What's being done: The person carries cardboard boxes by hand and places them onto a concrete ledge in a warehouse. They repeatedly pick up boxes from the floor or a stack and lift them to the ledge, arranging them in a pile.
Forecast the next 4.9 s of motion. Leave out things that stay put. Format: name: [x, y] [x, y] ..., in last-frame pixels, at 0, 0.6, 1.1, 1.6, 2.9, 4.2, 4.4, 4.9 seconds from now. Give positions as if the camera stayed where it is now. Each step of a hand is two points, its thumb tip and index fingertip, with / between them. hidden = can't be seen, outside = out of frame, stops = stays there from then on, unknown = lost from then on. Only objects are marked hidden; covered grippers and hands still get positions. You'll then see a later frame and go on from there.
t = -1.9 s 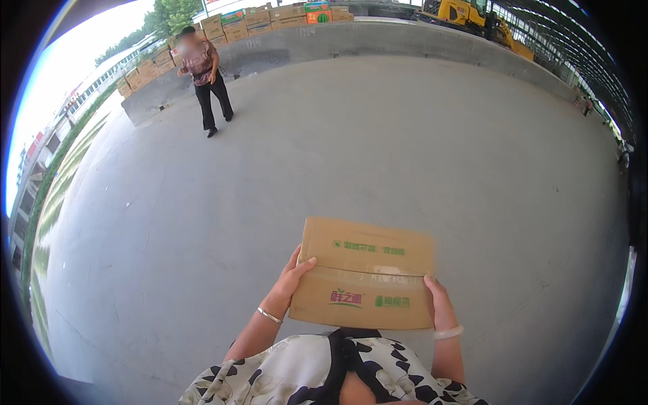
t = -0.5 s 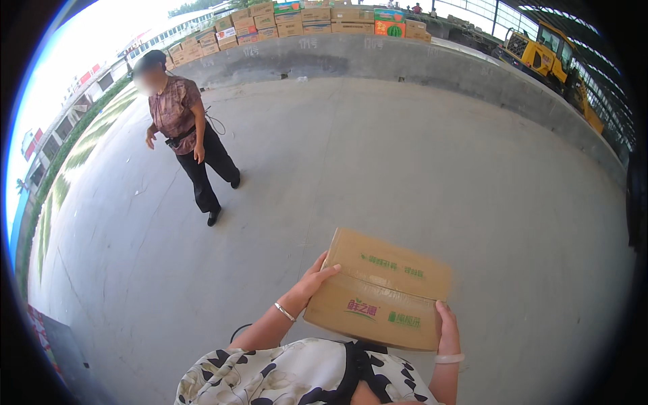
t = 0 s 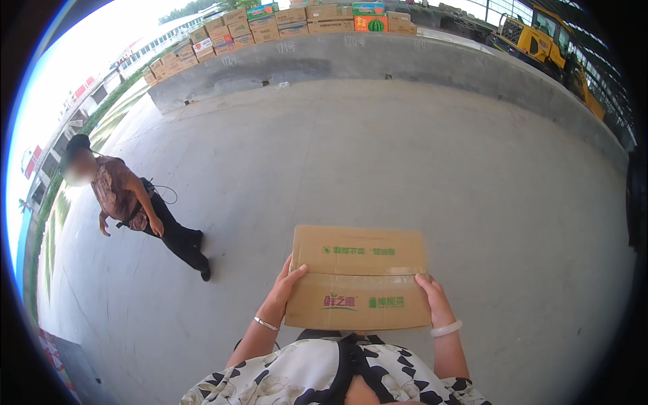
brown cardboard box with pink and green logo: [358, 277] [404, 63] [422, 33] [428, 20] [424, 7] outside [411, 3] [411, 9]
left hand: [306, 267]/[302, 252] [386, 55]/[383, 60] [410, 27]/[408, 30] [419, 16]/[417, 18] [419, 5]/[418, 6] outside [408, 1]/[408, 2] [409, 6]/[409, 7]
right hand: [420, 276]/[413, 270] [427, 65]/[426, 69] [435, 35]/[434, 38] [437, 20]/[436, 23] [429, 7]/[429, 8] [414, 0]/[414, 1] [416, 3]/[415, 4] [416, 8]/[415, 9]

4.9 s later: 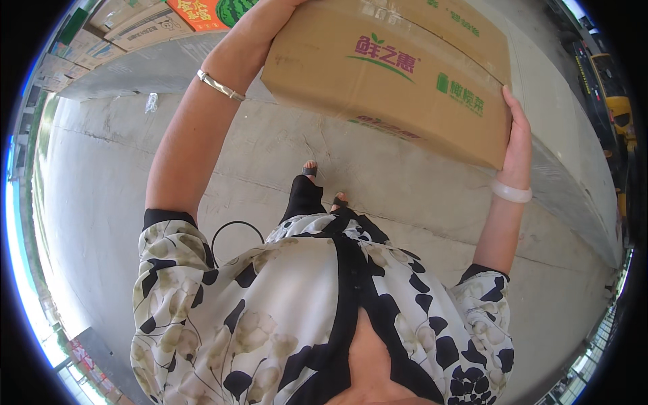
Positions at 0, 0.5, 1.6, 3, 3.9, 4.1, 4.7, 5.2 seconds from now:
brown cardboard box with pink and green logo: [393, 73] [284, 20] outside hidden hidden hidden hidden hidden
right hand: [507, 90]/[491, 81] [426, 18]/[407, 19] outside unknown

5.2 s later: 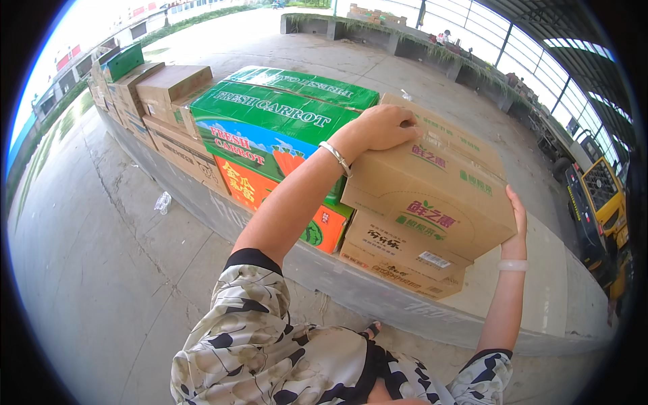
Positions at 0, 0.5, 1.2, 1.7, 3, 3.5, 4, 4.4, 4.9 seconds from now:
brown cardboard box with pink and green logo: [429, 178] [438, 176] [449, 175] [527, 198] [539, 228] [532, 225] [541, 231] [542, 219] [562, 211]
left hand: [419, 133]/[411, 126] [429, 133]/[422, 126] [444, 133]/[436, 127] [529, 167]/[522, 160] [542, 199]/[535, 190] unknown
right hand: [509, 186]/[493, 183] [512, 183]/[498, 180] [517, 183]/[504, 181] [556, 198]/[548, 199] [565, 224]/[557, 223] [564, 226]/[556, 224] [565, 226]/[558, 224] [566, 217]/[558, 215] [580, 211]/[573, 211]

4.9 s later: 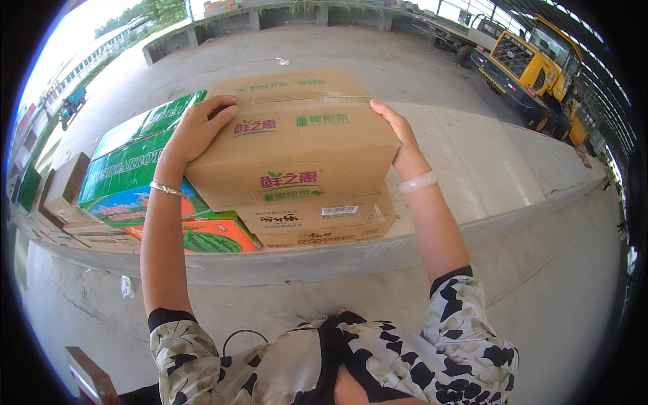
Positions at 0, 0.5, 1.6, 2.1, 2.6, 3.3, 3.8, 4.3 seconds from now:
brown cardboard box with pink and green logo: [292, 140] [405, 88] outside [249, 172] stops
left hand: [233, 110]/[232, 102] [352, 52]/[343, 47] outside unknown
right hand: [375, 100]/[361, 109] [459, 73]/[444, 80] [410, 401]/[380, 380] outside unknown

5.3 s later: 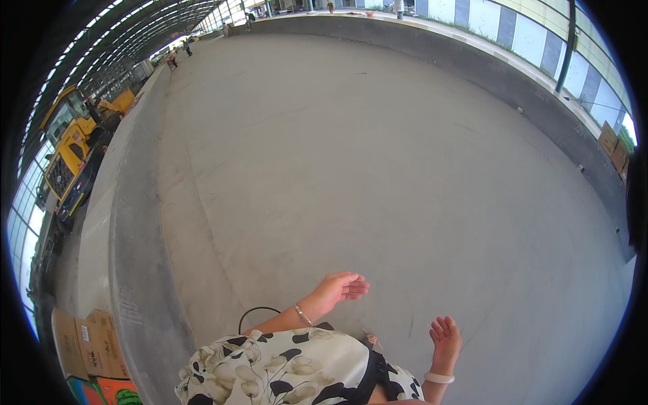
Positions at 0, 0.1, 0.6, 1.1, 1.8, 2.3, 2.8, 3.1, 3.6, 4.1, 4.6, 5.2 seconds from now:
left hand: [347, 277]/[355, 282] [377, 264]/[383, 269] [444, 156]/[448, 161] [503, 106]/[505, 109] [523, 80]/[524, 82] [509, 62]/[511, 64] [518, 65]/[519, 66] [530, 70]/[530, 71] [545, 75]/[545, 76] [549, 78]/[550, 79] [556, 82]/[556, 83] [570, 90]/[570, 91]
right hand: [448, 325]/[440, 320] [473, 304]/[464, 302] [497, 189]/[490, 193] [531, 136]/[527, 139] [542, 95]/[540, 97] [525, 75]/[524, 77] [531, 75]/[529, 76] [541, 80]/[540, 81] [554, 86]/[553, 87] [558, 87]/[557, 88] [563, 90]/[562, 91] [575, 96]/[574, 96]

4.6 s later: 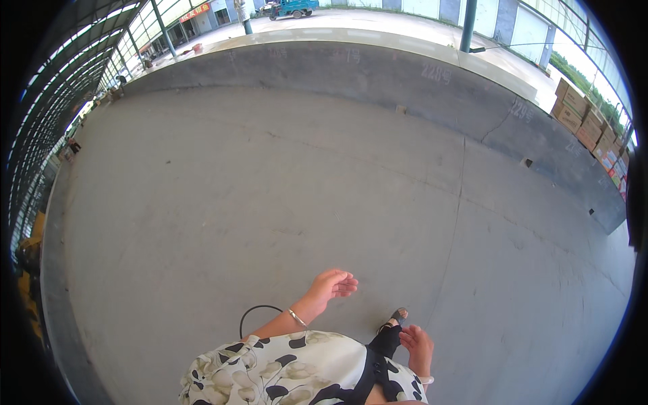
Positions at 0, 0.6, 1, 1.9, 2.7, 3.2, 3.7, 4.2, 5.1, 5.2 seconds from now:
left hand: [343, 273]/[351, 277] [528, 139]/[528, 144] [510, 97]/[511, 101] [527, 79]/[528, 81] [554, 87]/[555, 89] [554, 80]/[554, 81] [563, 87]/[563, 88] [565, 89]/[565, 90] [569, 83]/[569, 84] [571, 83]/[571, 84]
right hand: [421, 328]/[411, 328] [555, 160]/[550, 163] [536, 121]/[532, 125] [542, 94]/[540, 96] [563, 98]/[562, 99] [562, 90]/[560, 91] [570, 96]/[569, 96] [573, 97]/[572, 98] [578, 89]/[578, 90] [579, 89]/[579, 90]

